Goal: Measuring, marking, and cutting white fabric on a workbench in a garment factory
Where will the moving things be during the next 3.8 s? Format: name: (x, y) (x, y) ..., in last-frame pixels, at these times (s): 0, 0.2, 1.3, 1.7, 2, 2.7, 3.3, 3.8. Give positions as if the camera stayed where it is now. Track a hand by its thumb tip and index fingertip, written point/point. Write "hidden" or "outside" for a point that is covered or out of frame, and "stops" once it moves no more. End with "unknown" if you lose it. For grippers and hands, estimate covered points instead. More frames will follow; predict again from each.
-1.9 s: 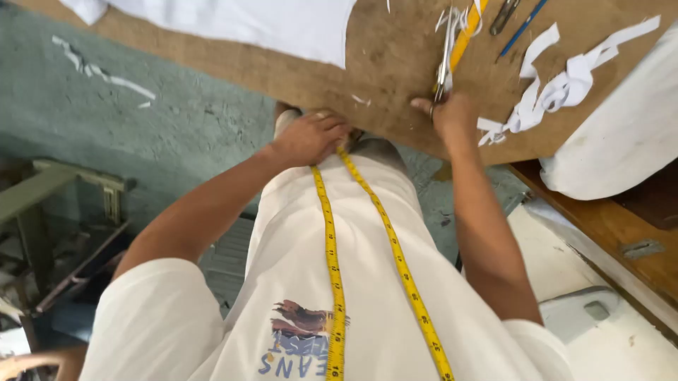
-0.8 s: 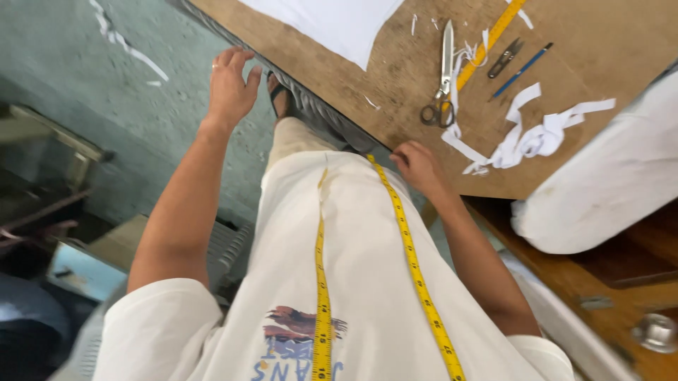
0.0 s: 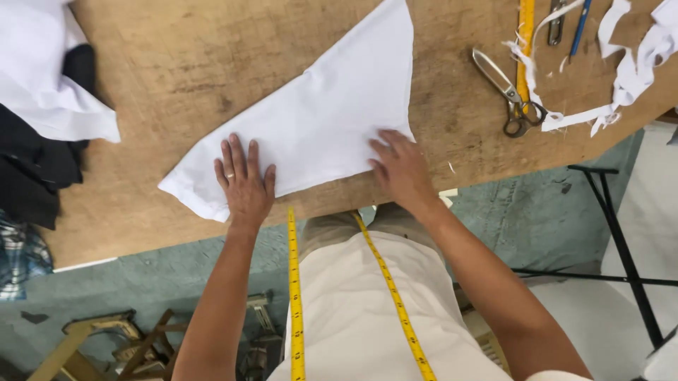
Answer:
white fabric sleeve: (312, 125) (312, 125) (316, 134) (317, 114) outside outside outside hidden
white fabric sleeve: (42, 69) (42, 69) (42, 69) (42, 69) (42, 69) (62, 41) (158, 52) (243, 84)
left hand: (277, 165)/(255, 139) (273, 163)/(252, 137) (210, 184)/(167, 191) (225, 137)/(206, 131) outside outside (337, 92)/(328, 64) (195, 104)/(168, 77)
right hand: (371, 158)/(370, 141) (357, 138)/(355, 123) (406, 154)/(421, 140) (412, 90)/(426, 79) outside outside (367, 165)/(382, 139) (330, 150)/(324, 119)

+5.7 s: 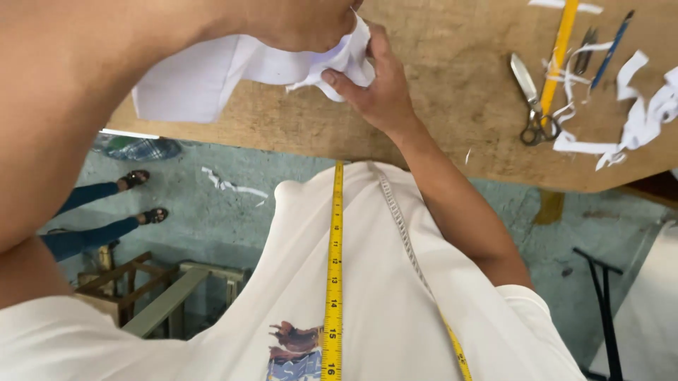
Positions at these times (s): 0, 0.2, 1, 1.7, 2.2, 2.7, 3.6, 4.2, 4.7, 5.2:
white fabric sleeve: (244, 64) (244, 97) (290, 158) (320, 98) (346, 61) (349, 67) outside (343, 88) (336, 98) (339, 96)
right hand: (327, 77)/(352, 30) (342, 118)/(376, 26) (466, 144)/(464, 136) (449, 75)/(451, 69) (427, 113)/(443, 105) (444, 124)/(460, 120) (475, 59)/(463, 39) (410, 136)/(416, 126) (441, 115)/(449, 128) (416, 140)/(427, 139)

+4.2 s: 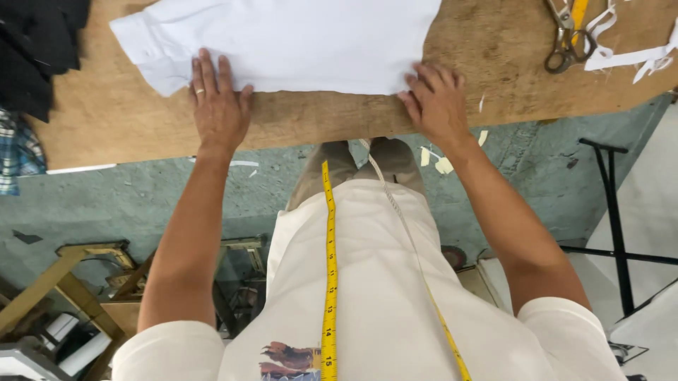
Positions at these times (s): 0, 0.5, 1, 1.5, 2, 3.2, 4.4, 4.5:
white fabric sleeve: (302, 44) (298, 62) (298, 55) (303, 49) (300, 50) (280, 33) (316, 25) (316, 25)
left hand: (249, 85)/(219, 56) (264, 79)/(238, 44) (278, 78)/(262, 38) (290, 53)/(278, 10) (288, 49)/(281, 8) (422, 41)/(413, 41) (305, 110)/(276, 80) (305, 113)/(278, 82)
right hand: (401, 90)/(405, 73) (435, 51)/(446, 64) (407, 88)/(421, 83) (385, 82)/(402, 87) (399, 88)/(417, 83) (410, 113)/(425, 93) (397, 121)/(397, 93) (409, 116)/(414, 86)

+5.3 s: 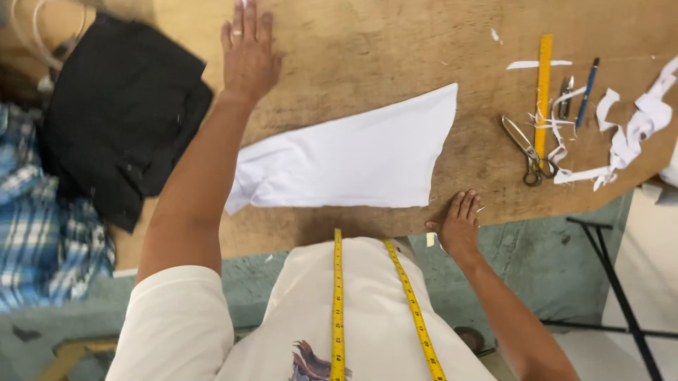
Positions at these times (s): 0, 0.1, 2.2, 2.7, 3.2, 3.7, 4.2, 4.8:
yellow ruler: (543, 95) (543, 95) (543, 95) (543, 95) (543, 95) (517, 99) (524, 115) (380, 106)
blue pencil: (587, 93) (587, 93) hidden hidden hidden (537, 102) (535, 136) (547, 123)
left hand: (281, 57)/(268, 13) (286, 26)/outside (429, 159)/(434, 128) unknown
right hand: (425, 221)/(464, 191) (425, 222)/(464, 192) (505, 166)/(503, 160) unknown

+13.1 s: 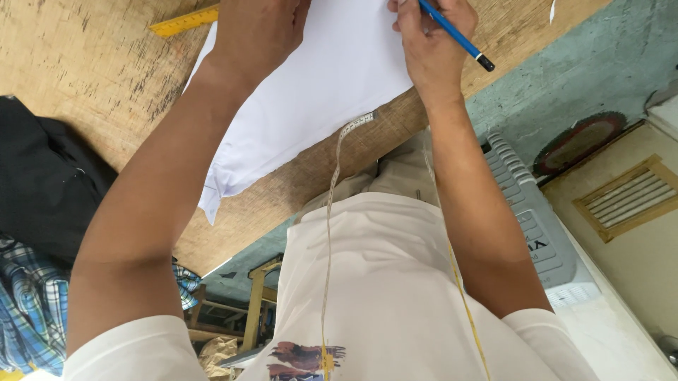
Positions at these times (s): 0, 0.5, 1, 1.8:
yellow ruler: hidden hidden (207, 49) (239, 75)
blue pencil: (453, 32) (454, 30) (498, 75) (461, 62)
right hand: outside outside (461, 36)/(460, 39) (420, 23)/(420, 20)

